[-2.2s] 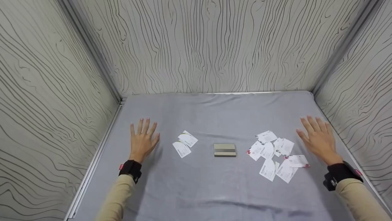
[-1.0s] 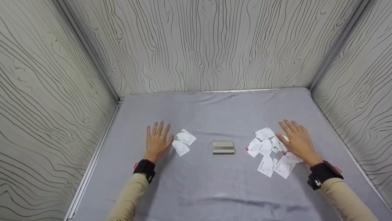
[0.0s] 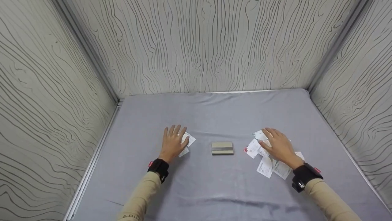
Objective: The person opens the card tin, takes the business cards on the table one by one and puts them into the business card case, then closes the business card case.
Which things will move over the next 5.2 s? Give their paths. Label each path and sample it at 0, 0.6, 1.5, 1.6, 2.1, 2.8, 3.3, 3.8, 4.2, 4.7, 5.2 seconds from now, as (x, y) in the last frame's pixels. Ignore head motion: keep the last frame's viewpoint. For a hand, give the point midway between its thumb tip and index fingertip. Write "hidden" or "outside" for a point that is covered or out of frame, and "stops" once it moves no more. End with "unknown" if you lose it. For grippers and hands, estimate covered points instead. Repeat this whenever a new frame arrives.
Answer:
left hand: (191, 137) (203, 142) (217, 152) (217, 153) (215, 153) (219, 155) (219, 157) (220, 155) (220, 151) (220, 148) (218, 149)
right hand: (266, 141) (253, 148) (236, 155) stops

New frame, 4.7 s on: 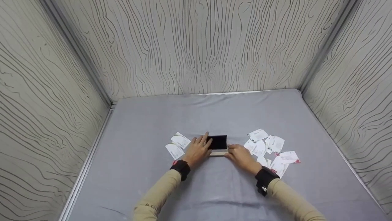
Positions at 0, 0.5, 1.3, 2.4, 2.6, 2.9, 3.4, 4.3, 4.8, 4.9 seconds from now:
right hand: (230, 158) (231, 158) (231, 158) (243, 157) (250, 158) (259, 163) (263, 168) (263, 170) (263, 167) (263, 165)

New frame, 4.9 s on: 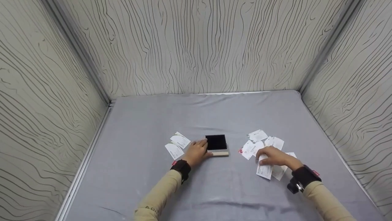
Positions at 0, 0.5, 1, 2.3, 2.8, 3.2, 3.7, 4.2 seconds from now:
white business card: (264, 168) (250, 160) (230, 146) (218, 145) (216, 146) stops
right hand: (263, 166) (250, 158) (238, 148) (227, 147) (223, 151) (223, 153) stops

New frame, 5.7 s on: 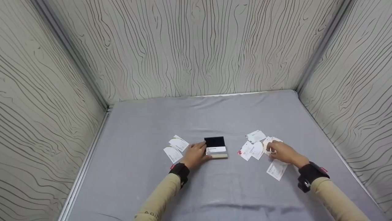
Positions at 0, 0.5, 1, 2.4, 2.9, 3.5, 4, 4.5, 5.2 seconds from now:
white business card with red corners: (286, 158) (286, 158) (282, 158) (285, 164) (283, 160) (270, 151) (258, 147) (249, 145) (230, 142)
right hand: (273, 159) (282, 163) (284, 165) (287, 163) (285, 158) (272, 150) (262, 147) (253, 145) (237, 142)

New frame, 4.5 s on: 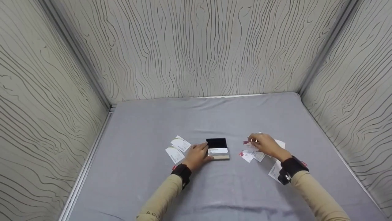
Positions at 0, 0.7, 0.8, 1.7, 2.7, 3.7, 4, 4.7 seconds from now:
white business card with red corners: (251, 147) (233, 144) (230, 144) (216, 148) stops
right hand: (255, 147) (239, 144) (236, 144) (220, 149) (220, 150) (220, 158) stops

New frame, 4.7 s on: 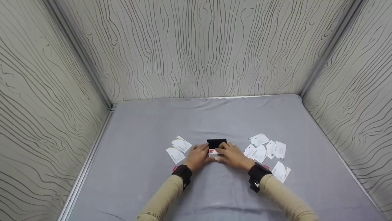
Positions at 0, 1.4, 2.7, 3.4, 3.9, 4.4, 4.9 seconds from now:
white business card: (281, 171) (281, 171) (280, 174) (281, 174) (279, 170) (266, 162) (254, 158)
right hand: (221, 159) (264, 163) (277, 173) (279, 173) (280, 167) (269, 160) (261, 156)

